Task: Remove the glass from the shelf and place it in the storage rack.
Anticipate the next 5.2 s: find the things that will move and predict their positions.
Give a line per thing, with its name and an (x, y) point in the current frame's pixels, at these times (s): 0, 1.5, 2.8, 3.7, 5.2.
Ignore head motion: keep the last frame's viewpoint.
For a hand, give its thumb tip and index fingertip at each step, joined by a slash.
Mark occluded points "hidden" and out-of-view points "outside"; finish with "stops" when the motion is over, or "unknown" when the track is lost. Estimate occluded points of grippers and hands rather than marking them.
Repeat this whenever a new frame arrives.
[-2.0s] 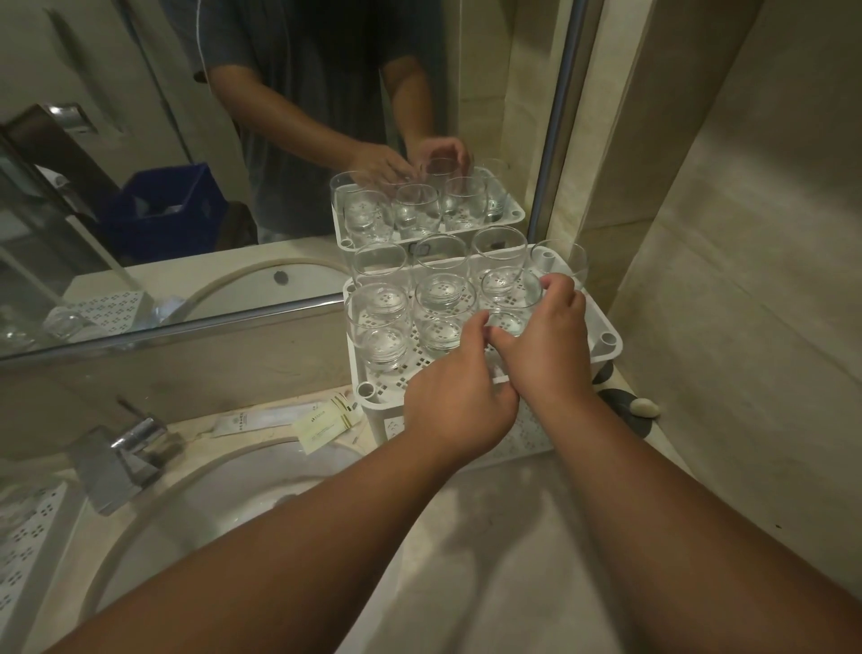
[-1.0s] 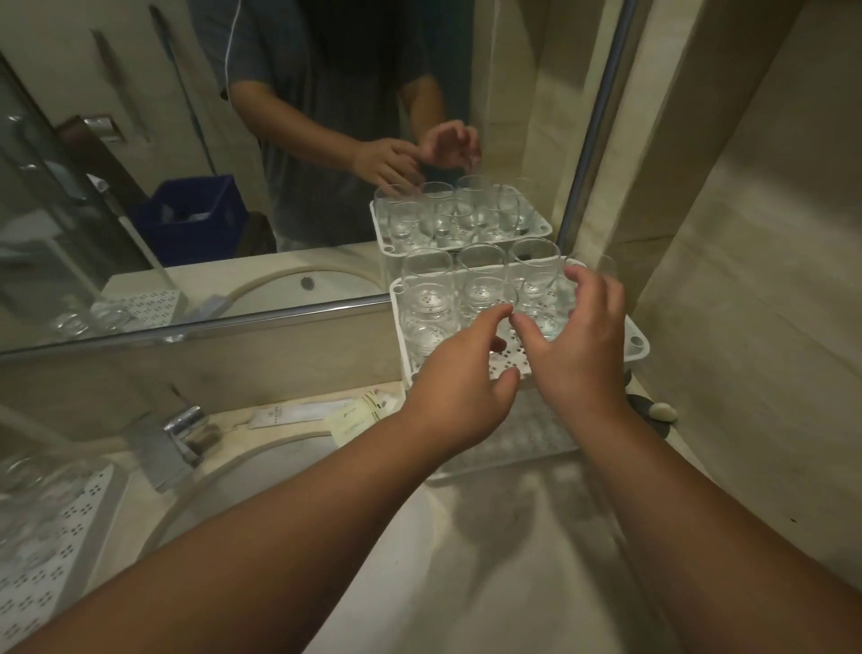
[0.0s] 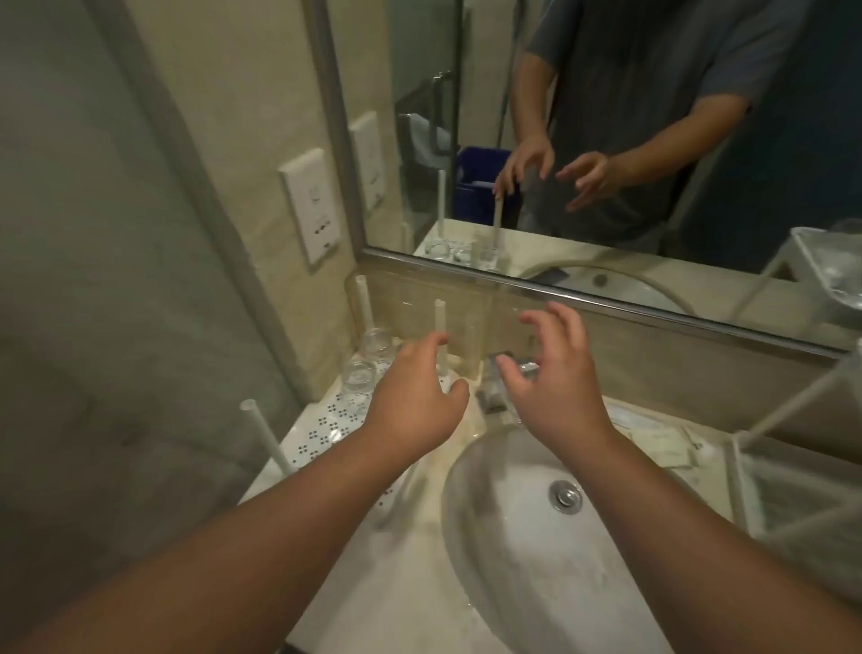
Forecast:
clear drinking glass: hidden (379, 401) (344, 328) (360, 291) (792, 357)
left hand: (462, 377)/(447, 332) (351, 409)/(348, 394) (337, 312)/(407, 358) (382, 268)/(406, 291) (815, 402)/(760, 323)
right hand: (500, 361)/(517, 322) (378, 422)/(388, 380) (348, 351)/(354, 293) (373, 354)/(403, 263) (726, 391)/(816, 298)

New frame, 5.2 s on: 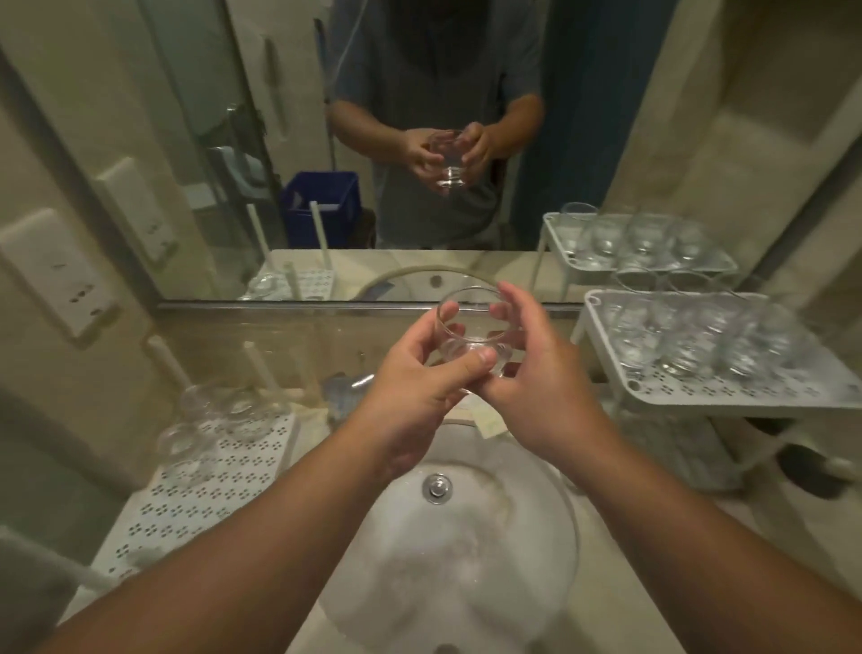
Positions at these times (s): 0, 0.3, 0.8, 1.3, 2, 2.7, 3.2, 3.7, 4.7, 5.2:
clear drinking glass: (474, 333) (636, 331) (835, 345) outside (850, 356) (827, 365) (848, 367) (848, 367) hidden hidden
left hand: (494, 364)/(470, 306) (670, 363)/(626, 305) (852, 373)/(808, 327) outside/(828, 348) (861, 380)/(812, 345) (855, 391)/(799, 368) (830, 383)/(790, 362) (657, 347)/(668, 323) (170, 394)/(172, 381) (169, 444)/(161, 421)
right hand: (457, 369)/(496, 280) (610, 369)/(661, 283) (801, 381)/outside (831, 379)/outside (814, 368)/outside (796, 389)/(858, 342) (809, 372)/outside (720, 331)/(771, 286) (223, 408)/(228, 363) (198, 454)/(198, 426)

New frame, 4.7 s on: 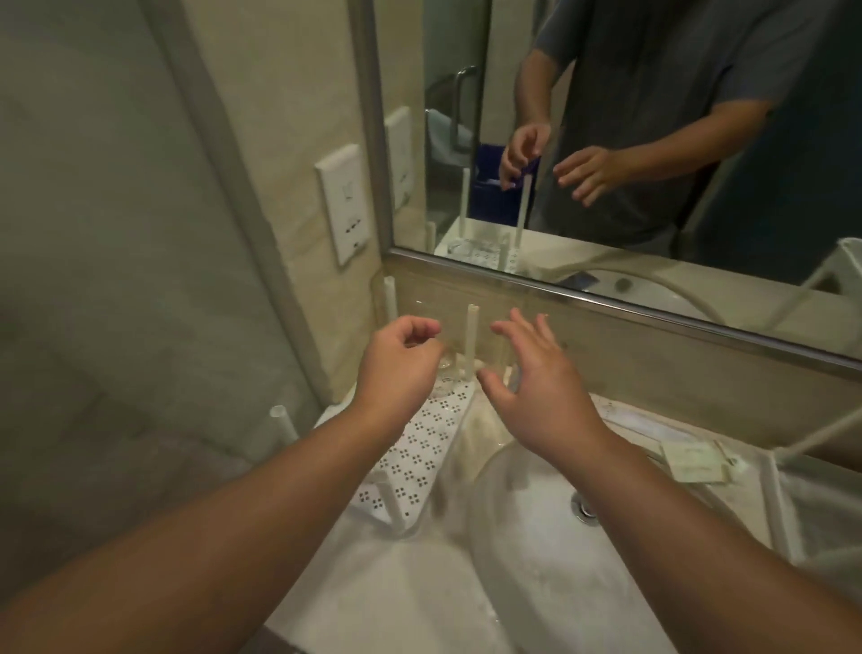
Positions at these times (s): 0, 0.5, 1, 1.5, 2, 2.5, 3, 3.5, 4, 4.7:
clear drinking glass: hidden (386, 375) (390, 391) (394, 406) (437, 377) (482, 395) (511, 413) (540, 400) (566, 422) (814, 549)
left hand: (436, 341)/(444, 329) (392, 380)/(385, 356) (404, 395)/(388, 374) (401, 401)/(409, 372) (445, 384)/(454, 350) (490, 395)/(512, 353) (521, 436)/(531, 364) (542, 450)/(515, 357) (564, 481)/(554, 382) (789, 604)/(789, 502)
right hand: (478, 369)/(487, 326) (424, 400)/(425, 374) (439, 417)/(441, 391) (438, 428)/(442, 403) (460, 428)/(461, 435) (524, 396)/(435, 426) (539, 384)/(486, 401) (512, 403)/(562, 368) (517, 460)/(585, 383) (748, 567)/(831, 509)

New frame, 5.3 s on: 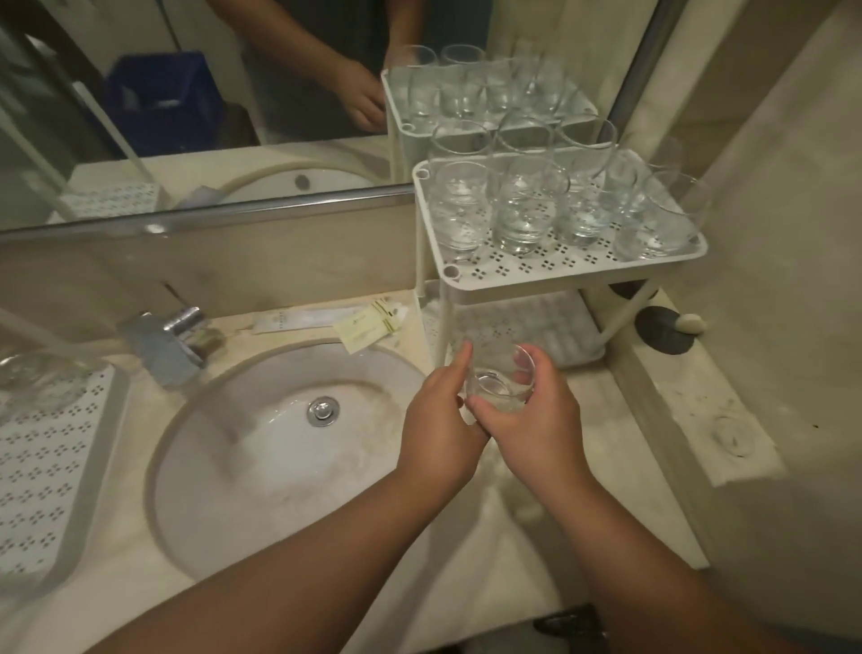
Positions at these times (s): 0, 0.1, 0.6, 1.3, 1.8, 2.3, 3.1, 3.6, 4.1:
clear drinking glass: (500, 379) (512, 370) (500, 333) (473, 338) (478, 341) (478, 341) hidden hidden hidden
left hand: (488, 420)/(469, 340) (506, 407)/(480, 339) (501, 396)/(473, 349) (496, 404)/(466, 355) (487, 402)/(469, 372) (393, 422)/(399, 399) outside/(14, 358) outside outside
right hand: (465, 394)/(514, 342) (482, 386)/(527, 335) (478, 346)/(509, 301) (456, 350)/(480, 312) (477, 349)/(496, 313) (457, 393)/(449, 378) (87, 395)/(62, 395) outside outside

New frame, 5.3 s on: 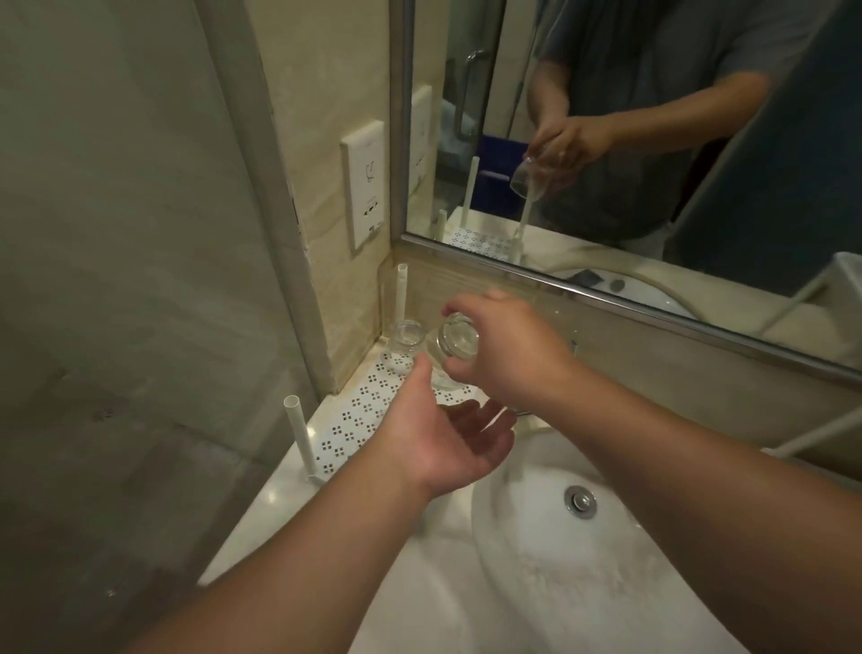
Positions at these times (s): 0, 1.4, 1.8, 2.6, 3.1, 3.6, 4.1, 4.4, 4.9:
clear drinking glass: (454, 349) (554, 346) (632, 376) outside outside outside outside outside outside
left hand: (428, 341)/(490, 396) (605, 356)/(547, 290) (694, 428)/(642, 324) outside outside outside outside outside outside
right hand: (441, 360)/(438, 309) (535, 404)/(599, 324) (599, 428)/(675, 337) outside outside outside outside outside outside

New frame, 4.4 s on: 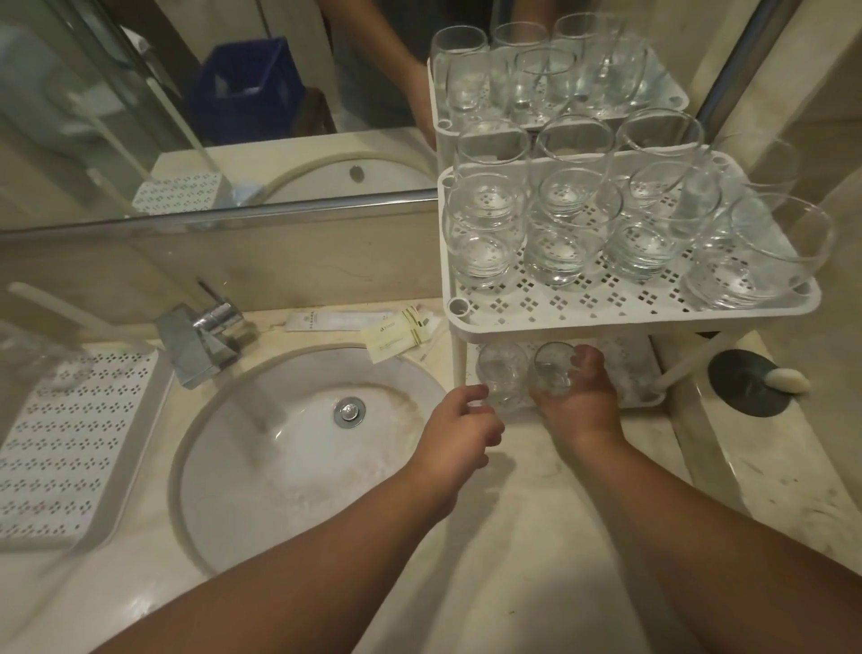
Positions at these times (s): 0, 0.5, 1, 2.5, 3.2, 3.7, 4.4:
clear drinking glass: (56, 360) (56, 360) (56, 360) (56, 360) (57, 365) outside outside
left hand: (500, 430)/(498, 394) (453, 444)/(455, 402) (289, 428)/(298, 387) outside outside outside outside
right hand: (527, 382)/(573, 350) (513, 401)/(569, 351) (355, 463)/(385, 418) outside (25, 372)/outside outside outside

